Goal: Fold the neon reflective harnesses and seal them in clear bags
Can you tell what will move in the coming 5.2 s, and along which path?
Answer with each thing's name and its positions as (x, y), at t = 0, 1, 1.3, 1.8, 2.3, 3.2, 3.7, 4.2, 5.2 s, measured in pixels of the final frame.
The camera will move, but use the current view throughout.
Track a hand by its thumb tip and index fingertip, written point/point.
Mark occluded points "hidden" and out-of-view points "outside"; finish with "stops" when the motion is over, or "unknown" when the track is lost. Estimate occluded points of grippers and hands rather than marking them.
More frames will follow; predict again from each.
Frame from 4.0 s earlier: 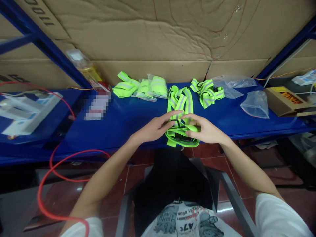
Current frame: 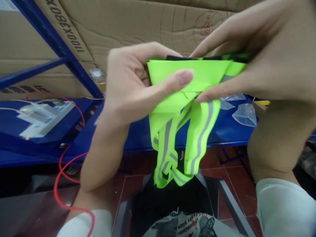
neon reflective harness: (185, 105) (174, 125) (174, 126) (174, 126) (175, 129) (175, 127) (180, 124) (179, 122) (180, 117)
left hand: (202, 82)/(189, 69) (172, 111)/(168, 102) (167, 109)/(167, 105) (170, 109)/(169, 106) (168, 114)/(166, 110) (168, 115)/(165, 110) (170, 113)/(168, 109) (169, 119)/(167, 111) (168, 118)/(172, 117)
right hand: (223, 54)/(212, 49) (177, 106)/(177, 101) (176, 108)/(175, 104) (178, 109)/(177, 107) (180, 117)/(174, 112) (178, 118)/(176, 108) (178, 114)/(177, 110) (179, 115)/(177, 108) (182, 119)/(180, 115)

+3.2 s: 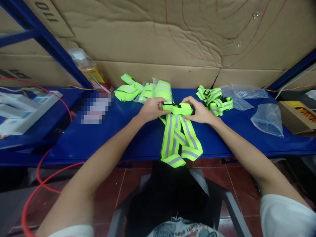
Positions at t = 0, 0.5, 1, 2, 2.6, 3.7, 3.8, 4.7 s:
neon reflective harness: (179, 128) (184, 125) (183, 123) (185, 118) (185, 109) stops
left hand: (171, 114)/(167, 106) (174, 111)/(171, 106) (172, 119)/(170, 108) (170, 118)/(176, 117) (185, 123)/(180, 121) (190, 129)/(193, 120) (186, 130)/(189, 123) (189, 139)/(185, 130)
right hand: (182, 118)/(181, 105) (183, 114)/(182, 109) (184, 115)/(182, 105) (187, 119)/(185, 113) (187, 114)/(188, 104) (185, 114)/(185, 106) (184, 114)/(185, 106) (185, 112)/(187, 103)

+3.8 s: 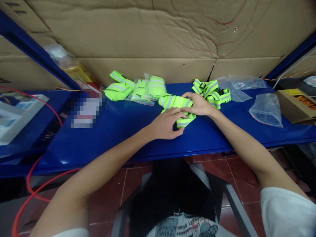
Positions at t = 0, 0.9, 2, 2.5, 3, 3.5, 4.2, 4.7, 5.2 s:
neon reflective harness: (178, 107) (180, 106) (180, 115) (174, 107) (173, 112) (174, 111) (175, 110) (202, 76) (229, 87)
clear zip bag: (249, 84) (249, 84) (249, 84) (249, 84) (249, 84) (249, 84) (249, 84) (249, 84) (256, 84)
left hand: (183, 127)/(186, 120) (186, 136)/(182, 127) (171, 120)/(169, 116) (168, 112)/(169, 101) (165, 116)/(169, 112) (171, 118)/(171, 104) (176, 117)/(177, 104) (163, 99)/(165, 90) (172, 107)/(172, 96)
right hand: (180, 111)/(180, 102) (181, 108)/(183, 98) (182, 119)/(183, 109) (181, 112)/(178, 98) (176, 116)/(174, 99) (176, 120)/(174, 100) (174, 117)/(175, 106) (198, 84)/(202, 71) (223, 82)/(229, 80)

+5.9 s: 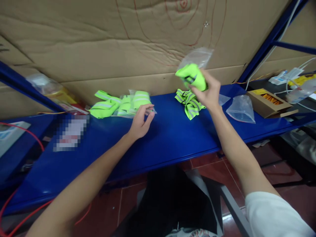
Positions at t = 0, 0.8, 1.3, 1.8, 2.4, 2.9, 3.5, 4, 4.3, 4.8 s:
neon reflective harness: (192, 76) (166, 107) (163, 118) (172, 102) (167, 111) (169, 108) (165, 110) (164, 114) (166, 118) (165, 117)
clear zip bag: (198, 59) (143, 113) (151, 137) (154, 103) (141, 106) (142, 99) (135, 95) (134, 95) (138, 88) (138, 83)
left hand: (153, 112)/(153, 106) (146, 107)/(141, 106) (155, 129)/(154, 122) (117, 97)/(125, 97) (159, 120)/(156, 115) (154, 118)/(158, 112) (151, 111)/(150, 109) (144, 107)/(144, 106) (150, 112)/(150, 106) (147, 111)/(150, 102)
right hand: (189, 87)/(193, 72) (163, 114)/(161, 103) (163, 125)/(158, 116) (166, 99)/(169, 99) (160, 107)/(164, 107) (162, 105)/(166, 102) (161, 111)/(164, 102) (157, 119)/(159, 109) (159, 122)/(158, 114) (158, 120)/(158, 112)

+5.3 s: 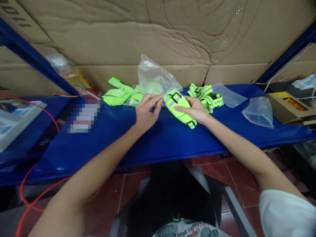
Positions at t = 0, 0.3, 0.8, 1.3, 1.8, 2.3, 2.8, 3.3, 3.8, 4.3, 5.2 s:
neon reflective harness: (179, 108) (180, 110) (181, 106) (181, 107) (181, 107) (181, 108) (180, 107) (179, 106) (170, 104) (173, 102) (173, 101)
clear zip bag: (156, 78) (158, 75) (149, 78) (149, 87) (154, 81) (163, 82) (167, 86) (174, 89) (173, 100) stops
left hand: (162, 101)/(164, 96) (163, 104)/(167, 98) (162, 106)/(169, 101) (166, 109)/(170, 106) (166, 107)/(170, 96) (167, 108)/(171, 94) (175, 117)/(184, 104) (181, 125)/(182, 105) (172, 109)/(164, 97) (171, 111)/(173, 102) (169, 110)/(170, 108)
right hand: (173, 110)/(175, 103) (172, 113)/(174, 106) (174, 108)/(178, 101) (173, 111)/(177, 89) (173, 111)/(177, 96) (173, 110)/(182, 101) (174, 106)/(180, 99) (175, 101)/(177, 100) (170, 107)/(170, 95) (175, 105)/(174, 91) (174, 112)/(174, 98)

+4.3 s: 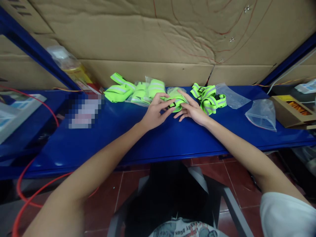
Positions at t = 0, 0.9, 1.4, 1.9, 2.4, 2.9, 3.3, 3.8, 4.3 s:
left hand: (174, 110)/(176, 101) (172, 109)/(173, 106) (172, 109)/(174, 109) (172, 112)/(174, 104) (169, 111)/(174, 108) (169, 115)/(175, 114) (169, 117)/(177, 105) (169, 113)/(170, 113) (170, 113)/(169, 113)
right hand: (178, 104)/(177, 90) (177, 111)/(178, 97) (181, 109)/(174, 100) (182, 111)/(178, 105) (184, 111)/(180, 111) (179, 118)/(179, 114) (177, 116)/(177, 111) (177, 116)/(175, 110) (176, 117)/(174, 113)

